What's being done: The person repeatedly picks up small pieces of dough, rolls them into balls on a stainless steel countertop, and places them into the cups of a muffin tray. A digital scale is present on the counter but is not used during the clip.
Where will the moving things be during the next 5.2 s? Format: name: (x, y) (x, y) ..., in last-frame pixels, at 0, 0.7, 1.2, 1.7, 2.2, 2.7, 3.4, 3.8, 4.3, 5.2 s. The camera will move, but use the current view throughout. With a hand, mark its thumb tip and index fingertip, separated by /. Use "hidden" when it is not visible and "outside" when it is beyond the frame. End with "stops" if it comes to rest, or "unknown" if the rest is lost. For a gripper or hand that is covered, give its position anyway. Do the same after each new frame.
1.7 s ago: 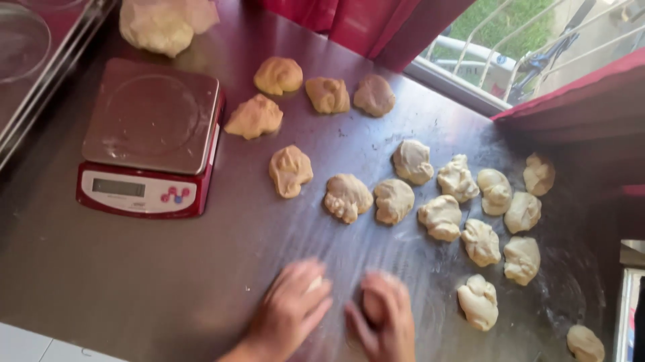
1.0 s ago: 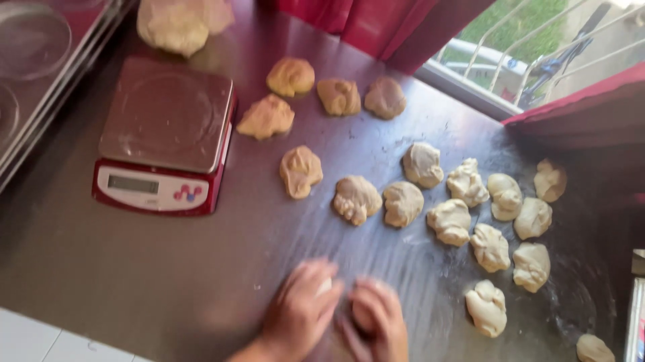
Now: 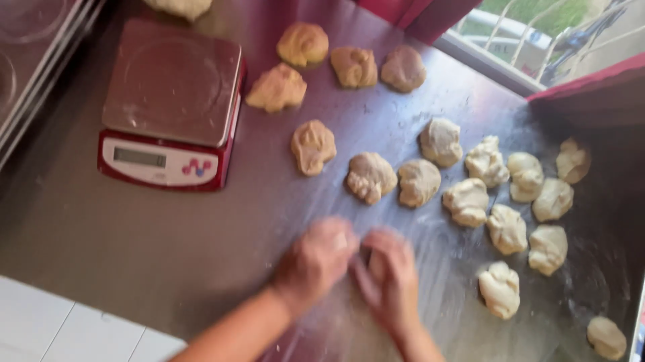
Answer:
smooth dough ball: (338, 244) (318, 268) (304, 246) (317, 264) (305, 243) (314, 268) (300, 265) (293, 247) (304, 259) (304, 255)
smooth dough ball: (378, 265) (371, 296) (395, 263) (365, 290) (394, 261) (367, 291) (377, 281) (391, 264) (366, 280) (377, 261)
left hand: (338, 268)/(345, 251) (325, 282)/(331, 267) (314, 251)/(322, 226) (324, 267)/(332, 240) (320, 252)/(323, 215) (321, 283)/(326, 245) (314, 282)/(310, 250) (306, 254)/(299, 222) (328, 268)/(307, 233) (303, 270)/(316, 253)
right hand: (361, 270)/(377, 250) (349, 297)/(360, 276) (377, 263)/(400, 244) (355, 265)/(380, 247) (372, 259)/(394, 243) (347, 290)/(356, 274) (355, 292)/(369, 274) (368, 265)/(387, 248) (340, 287)/(356, 263) (382, 264)/(377, 244)

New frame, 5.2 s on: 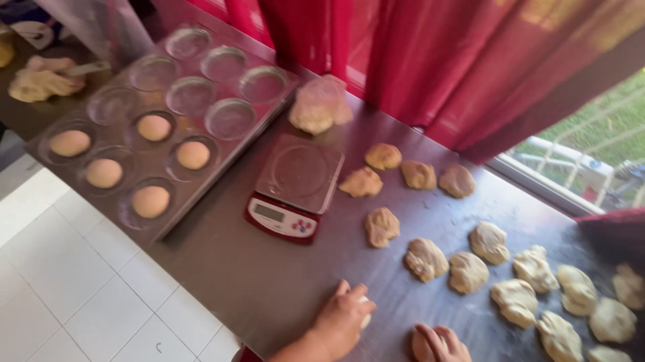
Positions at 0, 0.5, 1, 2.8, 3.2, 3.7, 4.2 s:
smooth dough ball: (361, 313) (209, 199) (110, 96) hidden hidden hidden hidden
smooth dough ball: (423, 345) (368, 265) (179, 83) hidden hidden hidden hidden
pale dough piece: (489, 242) (489, 242) (489, 242) (489, 242) (489, 242) (490, 243) (379, 341)
pale dough piece: (629, 286) (629, 286) (629, 286) (629, 286) (629, 286) outside outside
left hand: (358, 326)/(372, 314) (208, 210)/(218, 189) (112, 106)/(116, 89) (244, 216)/(244, 201) (400, 273)/(409, 239) (501, 245)/(507, 233) outside/(391, 324)
right hand: (428, 350)/(425, 327) (358, 271)/(360, 250) (178, 96)/(174, 75) (485, 249)/(502, 235) outside (644, 268)/outside outside

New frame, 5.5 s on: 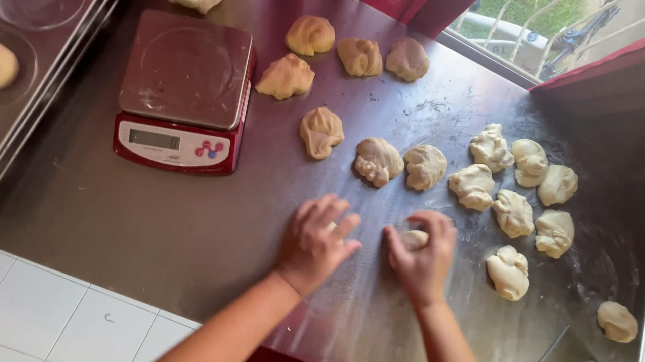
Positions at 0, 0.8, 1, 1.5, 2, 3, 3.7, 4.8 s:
pale dough piece: (329, 228) (330, 232) (307, 256) (325, 217) (329, 245) (323, 219) (317, 228) (316, 246)
pale dough piece: (411, 240) (397, 245) (422, 268) (414, 233) (386, 270) (403, 231) (404, 238) (398, 259)
left hand: (358, 246)/(355, 221) (349, 251)/(350, 231) (317, 275)/(320, 256) (340, 236)/(343, 215) (339, 266)/(342, 246) (342, 241)/(343, 218) (330, 239)/(332, 209) (320, 269)/(327, 240)
right hand: (389, 229)/(411, 220) (381, 234)/(398, 225) (392, 279)/(414, 259) (388, 235)/(411, 224) (362, 271)/(382, 252) (380, 236)/(405, 223) (381, 247)/(407, 231) (381, 270)/(403, 247)

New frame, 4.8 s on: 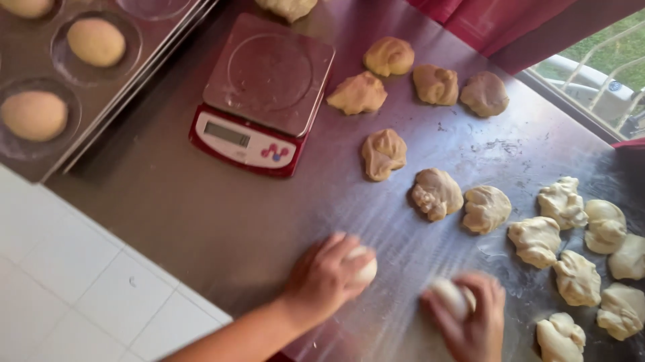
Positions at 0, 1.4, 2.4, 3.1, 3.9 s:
pale dough piece: (361, 264) (372, 283) (350, 253) (339, 249) (345, 279)
pale dough piece: (450, 299) (424, 300) (408, 271) (404, 266) (413, 292)
left hand: (362, 289)/(376, 262) (385, 279)/(379, 261) (368, 258)/(369, 242) (354, 255)/(351, 241) (365, 282)/(357, 268)
right hand: (423, 304)/(452, 285) (418, 297)/(419, 284) (392, 279)/(404, 254) (386, 263)/(396, 239) (390, 300)/(399, 275)

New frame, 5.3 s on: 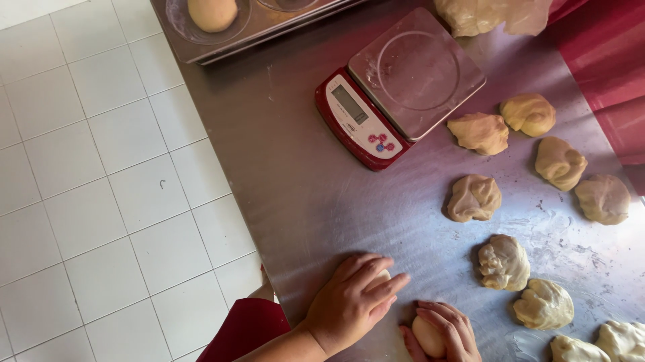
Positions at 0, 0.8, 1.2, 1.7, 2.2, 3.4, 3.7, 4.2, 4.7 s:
pale dough piece: (377, 285) (384, 275) (305, 25) outside outside hidden hidden hidden hidden
pale dough piece: (429, 335) hidden hidden outside outside hidden hidden outside outside
folded dough piece: (543, 304) (543, 304) (543, 304) (543, 304) (543, 304) (543, 304) (542, 296) (365, 294) (404, 310)
lumpy dough piece: (623, 342) (623, 342) hidden hidden hidden (587, 316) outside outside (419, 358)
left hand: (392, 298)/(402, 277) (398, 295)/(397, 296) (301, 24)/(320, 9) outside outside (557, 338)/(620, 312) (553, 311)/(580, 307) (368, 314)/(393, 304) (408, 350)/(423, 335)
right hand: (404, 323)/(424, 310) (343, 286)/(364, 266) unknown

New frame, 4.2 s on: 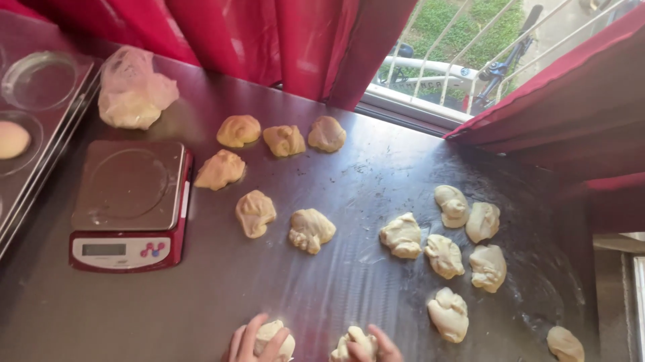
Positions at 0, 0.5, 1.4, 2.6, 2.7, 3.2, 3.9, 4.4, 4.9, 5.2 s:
folded dough piece: (273, 341) (283, 336) (271, 336) (249, 320) (252, 316) (238, 322) (219, 305) (218, 306) (219, 301) (220, 293)
lumpy dough piece: (354, 346) (340, 341) (414, 327) (493, 326) stops
creased dough piece: (401, 235) (401, 235) (401, 235) (383, 171) stops
left hand: (283, 355)/(288, 330) outside/(297, 345) (281, 351)/(286, 326) (258, 321)/(252, 299) (259, 321)/(253, 299) (245, 320)/(239, 301) (212, 298)/(215, 281) stops
right hand: (356, 334)/(359, 332) (325, 357)/(330, 343) (399, 325)/(412, 313) (385, 211)/(405, 176) (383, 230)/(418, 204) outside/(331, 324) outside/(287, 321) (338, 294)/(354, 258) (274, 353)/(307, 301) (307, 336)/(335, 288)

